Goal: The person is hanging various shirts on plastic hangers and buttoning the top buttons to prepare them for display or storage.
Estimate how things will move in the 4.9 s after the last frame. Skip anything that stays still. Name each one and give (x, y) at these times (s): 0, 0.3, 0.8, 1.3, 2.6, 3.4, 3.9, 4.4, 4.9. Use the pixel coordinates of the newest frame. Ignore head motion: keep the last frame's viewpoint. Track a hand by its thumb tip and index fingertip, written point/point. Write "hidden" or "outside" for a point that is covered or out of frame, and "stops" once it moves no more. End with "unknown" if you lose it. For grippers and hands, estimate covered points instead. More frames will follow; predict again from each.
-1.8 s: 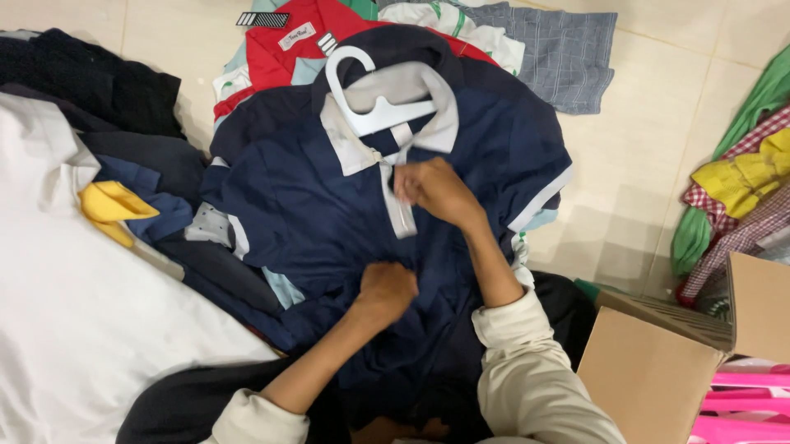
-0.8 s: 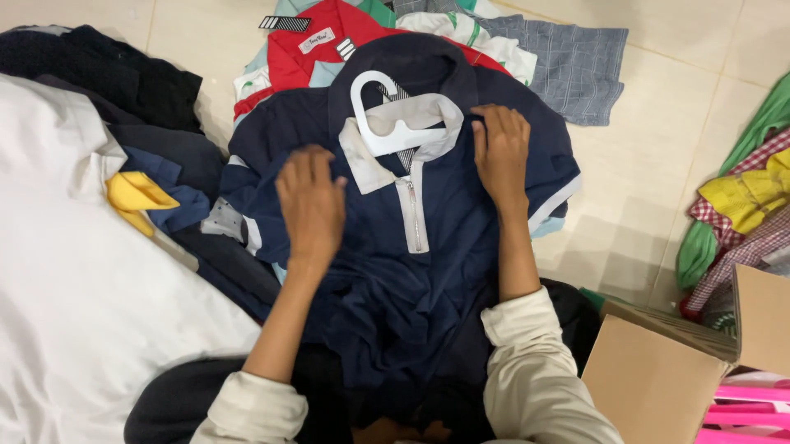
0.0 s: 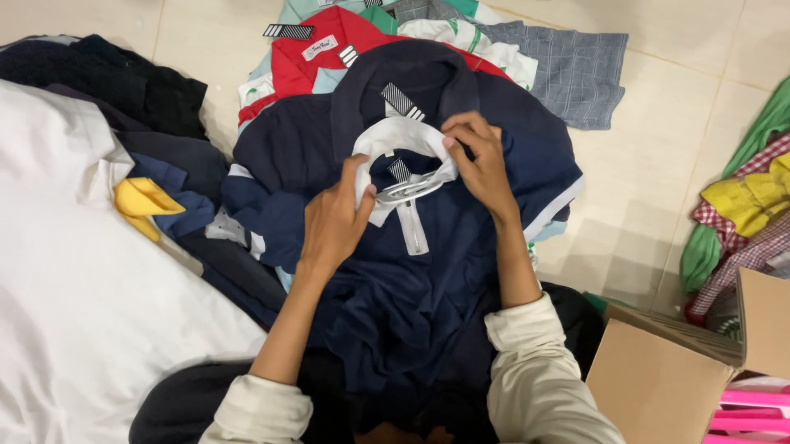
navy zip polo with white collar: (405, 265) (406, 271) (406, 271) (406, 274) (402, 285) (403, 284) (403, 285) (405, 281) (405, 263)
white plastic hanger: (410, 190) (408, 201) (408, 203) (404, 214) (404, 224) (406, 216) (407, 220) (399, 199) (401, 162)
left hand: (370, 189)/(367, 162) (367, 197)/(365, 159) (378, 193)/(363, 176) (369, 203)/(363, 191) (353, 193)/(353, 194) (345, 176)/(339, 164) (355, 172)/(348, 173) (378, 186)/(371, 189) (291, 186)/(289, 178)
right hand: (444, 136)/(441, 147) (478, 135)/(470, 135) (482, 141)/(476, 138) (463, 143)/(461, 140) (442, 200)/(444, 167) (477, 164)/(448, 141) (428, 213)/(423, 204) (430, 194)/(436, 196) (469, 170)/(466, 155)

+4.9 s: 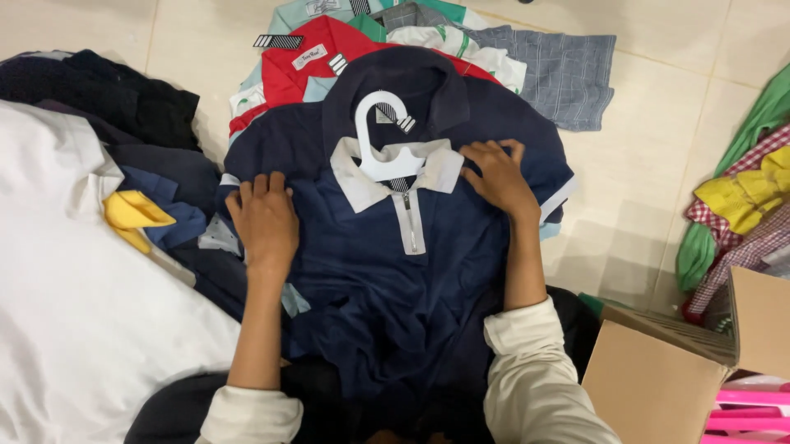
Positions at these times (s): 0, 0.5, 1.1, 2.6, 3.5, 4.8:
navy zip polo with white collar: (401, 265) (394, 258) (397, 264) (402, 270) (402, 277) (398, 421)
white plastic hanger: (395, 165) (398, 144) (388, 157) (369, 194) (374, 177) (364, 253)
left hand: (286, 191)/(283, 184) (255, 189)/(253, 177) (357, 190)/(362, 192) (356, 206)/(345, 222) (356, 186)/(339, 192) (165, 415)/(160, 400)
right hand: (462, 172)/(460, 156) (475, 154)/(478, 141) (465, 158)/(465, 151) (533, 116)/(525, 142) (460, 160)/(453, 154) (496, 221)/(534, 206)

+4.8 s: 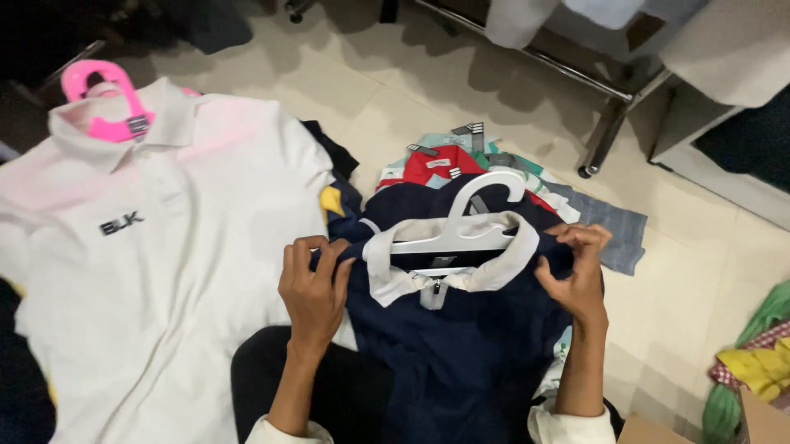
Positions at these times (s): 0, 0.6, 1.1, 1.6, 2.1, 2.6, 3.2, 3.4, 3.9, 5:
navy zip polo with white collar: (451, 345) (317, 360) (238, 249) (251, 227) (246, 231) (244, 237) (244, 234) (253, 232) (239, 247) (219, 279)
white plastic hanger: (457, 239) (183, 250) (76, 93) (131, 101) (129, 121) stops
left hand: (353, 250)/(348, 246) outside outside (41, 143)/outside (171, 215)/(117, 196) (208, 324)/(174, 310) (241, 303)/(215, 277) (264, 302)/(262, 283) (98, 345)/(120, 331) (71, 430)/(0, 408)
right hand: (538, 254)/(564, 242) (338, 209)/(312, 206) (183, 122)/(191, 84) (194, 126)/(212, 90) (221, 163)/(227, 121) (253, 249)/(255, 213) (317, 295)/(311, 270) (347, 284)/(375, 255) (369, 261)/(375, 244) (324, 305)/(331, 255)

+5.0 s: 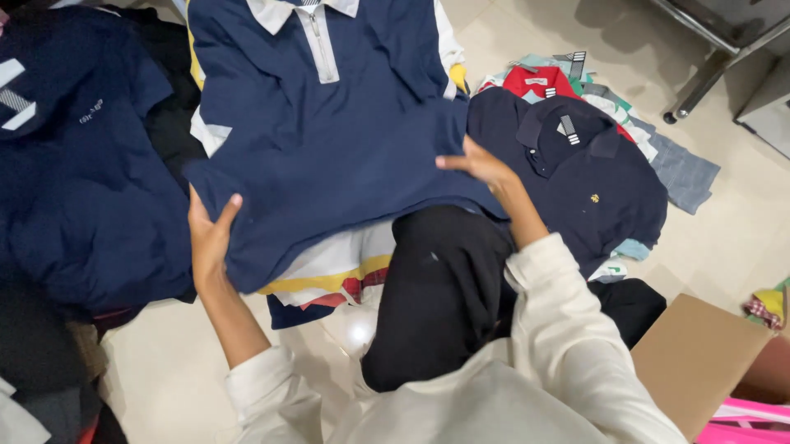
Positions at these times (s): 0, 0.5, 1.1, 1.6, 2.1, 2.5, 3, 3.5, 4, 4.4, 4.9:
navy zip polo with white collar: (333, 136) (318, 123) stops
left hand: (242, 201)/(196, 169) (256, 194)/(208, 169) (277, 89)/(252, 61) (286, 84)/(261, 53) (374, 151)/(366, 138) (482, 181)/(484, 152) (525, 255)/(515, 244) (686, 306)/(690, 307) outside outside outside
right hand: (436, 162)/(443, 127) (445, 175)/(442, 162) (393, 97)/(405, 60) (391, 118)/(398, 82) (440, 197)/(437, 173) (484, 228)/(499, 207) (509, 262)/(509, 251) (626, 318)/(634, 304) (741, 423)/(763, 406) outside outside

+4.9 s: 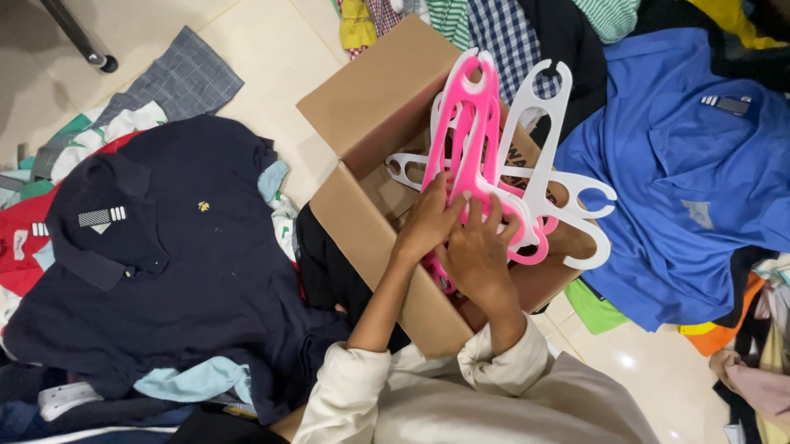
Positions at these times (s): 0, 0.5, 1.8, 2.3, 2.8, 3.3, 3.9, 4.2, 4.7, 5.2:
pink plastic hanger: (467, 183) (443, 180) (360, 231) (310, 278) (270, 322) (226, 324) (193, 281) (169, 239) (167, 205) (141, 239)
left hand: (466, 195)/(454, 178) (457, 190)/(453, 197) (356, 246)/(356, 233) (273, 336)/(280, 305) (223, 384)/(221, 348) (178, 377)/(172, 376) (198, 357)/(187, 355) (166, 341)/(138, 325) (137, 311)/(109, 302) (99, 314)/(55, 307)
right hand: (440, 244)/(456, 209) (437, 236)/(449, 214) (376, 263)/(373, 201) (345, 291)/(322, 270) (302, 329)/(286, 328) (240, 322)/(233, 331) (200, 283)/(207, 270) (173, 246)/(180, 233) (143, 193)/(156, 184) (124, 227)/(129, 216)

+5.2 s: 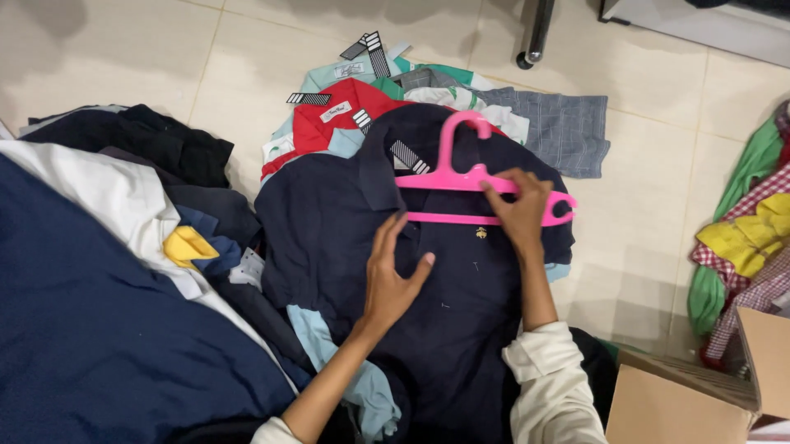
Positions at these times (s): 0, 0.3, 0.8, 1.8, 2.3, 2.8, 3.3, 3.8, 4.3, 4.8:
pink plastic hanger: (451, 187) (421, 197) (419, 199) (385, 172) (388, 198) (412, 207) (431, 208) (422, 162) stops
dark navy polo with gold logo: (420, 271) (417, 273) (425, 277) (413, 281) (409, 290) (409, 298) (409, 297) (413, 277) (411, 281) (417, 289)
left hand: (430, 258)/(408, 214) (446, 274)/(428, 233) (425, 263)/(413, 281) (321, 207)/(317, 215) (327, 213)/(305, 232) (363, 222)/(356, 228) (318, 223)/(321, 218) (403, 264)/(388, 267) (402, 301)/(405, 301) (401, 280)/(394, 277)
right hand: (483, 187)/(497, 183) (429, 198)/(442, 193) (426, 203)/(437, 194) (426, 207)/(436, 204) (495, 189)/(505, 181) (412, 234)/(424, 234) (451, 211)/(471, 203) (445, 206)/(448, 204) (399, 275)/(400, 243) (427, 254)/(421, 247)

